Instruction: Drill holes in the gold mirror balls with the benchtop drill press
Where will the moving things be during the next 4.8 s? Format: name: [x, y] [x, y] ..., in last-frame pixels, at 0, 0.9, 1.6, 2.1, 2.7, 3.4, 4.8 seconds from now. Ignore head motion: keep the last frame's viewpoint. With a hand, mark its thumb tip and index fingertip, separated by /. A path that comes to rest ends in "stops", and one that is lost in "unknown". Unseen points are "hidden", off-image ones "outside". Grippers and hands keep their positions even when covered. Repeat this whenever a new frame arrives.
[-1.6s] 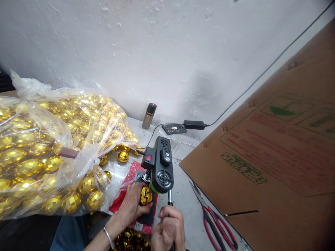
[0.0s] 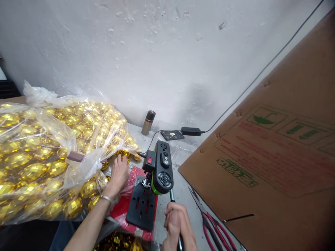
drill press lever with black grip: hidden [180, 224] [180, 224] [179, 224] [172, 221] [171, 221] [180, 219]
gold mirror ball: [123, 159] [143, 199] [145, 198] [146, 200] [146, 200] [145, 200] [143, 209]
left hand: [125, 166]/[127, 159] [143, 208]/[143, 190] [145, 208]/[147, 193] [146, 209]/[146, 196] [146, 210]/[146, 196] [145, 209]/[146, 195] [142, 223]/[143, 194]

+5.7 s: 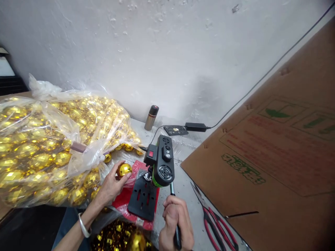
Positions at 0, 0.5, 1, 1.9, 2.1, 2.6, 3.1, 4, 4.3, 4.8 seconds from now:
drill press lever with black grip: [175, 215] [175, 215] [175, 215] [171, 211] [171, 211] [170, 212] [163, 212] [176, 214] [183, 213] [181, 213]
gold mirror ball: [125, 171] [139, 185] [146, 193] [147, 195] [147, 195] [147, 194] [147, 194] hidden hidden hidden
gold mirror ball: hidden hidden hidden [120, 174] [120, 174] [120, 174] [120, 174] [130, 175] [140, 188] [146, 194]
left hand: [127, 172]/[125, 163] [142, 188]/[138, 176] [148, 202]/[147, 189] [146, 202]/[147, 190] [146, 203]/[148, 190] [147, 203]/[149, 187] [148, 202]/[150, 185] [133, 179]/[131, 167] [142, 195]/[141, 179] [146, 201]/[148, 186]
right hand: [171, 204]/[161, 216] [171, 206]/[162, 219] [172, 207]/[160, 219] [169, 213]/[158, 221] [169, 212]/[158, 221] [168, 213]/[157, 219] [164, 212]/[155, 218] [174, 203]/[162, 215] [178, 196]/[167, 209] [177, 199]/[165, 212]

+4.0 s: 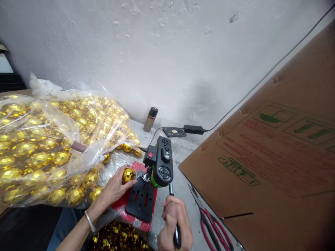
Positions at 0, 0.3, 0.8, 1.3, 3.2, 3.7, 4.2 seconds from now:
drill press lever with black grip: [174, 214] [181, 212] [179, 213] [170, 211] hidden hidden hidden
gold mirror ball: [129, 176] [138, 189] [145, 195] [145, 194] [137, 210] hidden hidden
left hand: [132, 179]/[130, 168] [140, 196]/[140, 180] [144, 201]/[147, 187] [145, 202]/[146, 190] [137, 219]/[138, 189] unknown
right hand: [172, 203]/[160, 215] [177, 196]/[165, 209] [175, 199]/[164, 211] [171, 210]/[157, 221] unknown

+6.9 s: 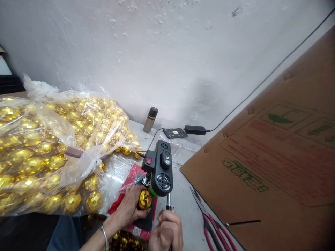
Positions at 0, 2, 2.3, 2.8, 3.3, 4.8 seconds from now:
drill press lever with black grip: [170, 220] [178, 222] [178, 227] stops
gold mirror ball: hidden [129, 183] [134, 195] [140, 197] [142, 194] [144, 200]
left hand: [144, 210]/[146, 193] [131, 178]/[130, 177] [138, 199]/[135, 184] [141, 205]/[142, 191] [141, 201]/[142, 186] [146, 209]/[146, 196]
right hand: [166, 222]/[156, 233] [175, 208]/[163, 224] [174, 212]/[163, 226] [173, 214]/[163, 229] stops

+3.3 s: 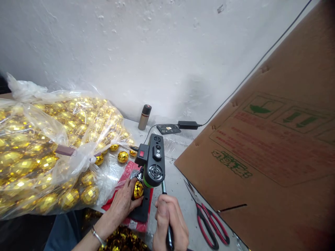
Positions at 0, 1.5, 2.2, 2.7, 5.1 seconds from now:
left hand: [138, 196]/[138, 182] [142, 204]/[142, 191] [141, 204]/[142, 191] [140, 204]/[141, 192] [129, 168]/[127, 162]
right hand: [164, 203]/[153, 217] [163, 201]/[153, 217] [160, 212]/[149, 223] [159, 212]/[148, 221] [163, 203]/[151, 219]

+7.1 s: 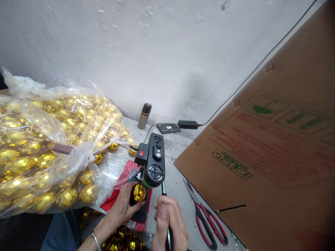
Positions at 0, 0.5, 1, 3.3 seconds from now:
left hand: [140, 200]/[139, 185] [140, 201]/[138, 186] [140, 201]/[138, 186] [123, 167]/[120, 160]
right hand: [163, 205]/[151, 221] [160, 213]/[146, 221] [160, 214]/[147, 221] [161, 204]/[148, 217]

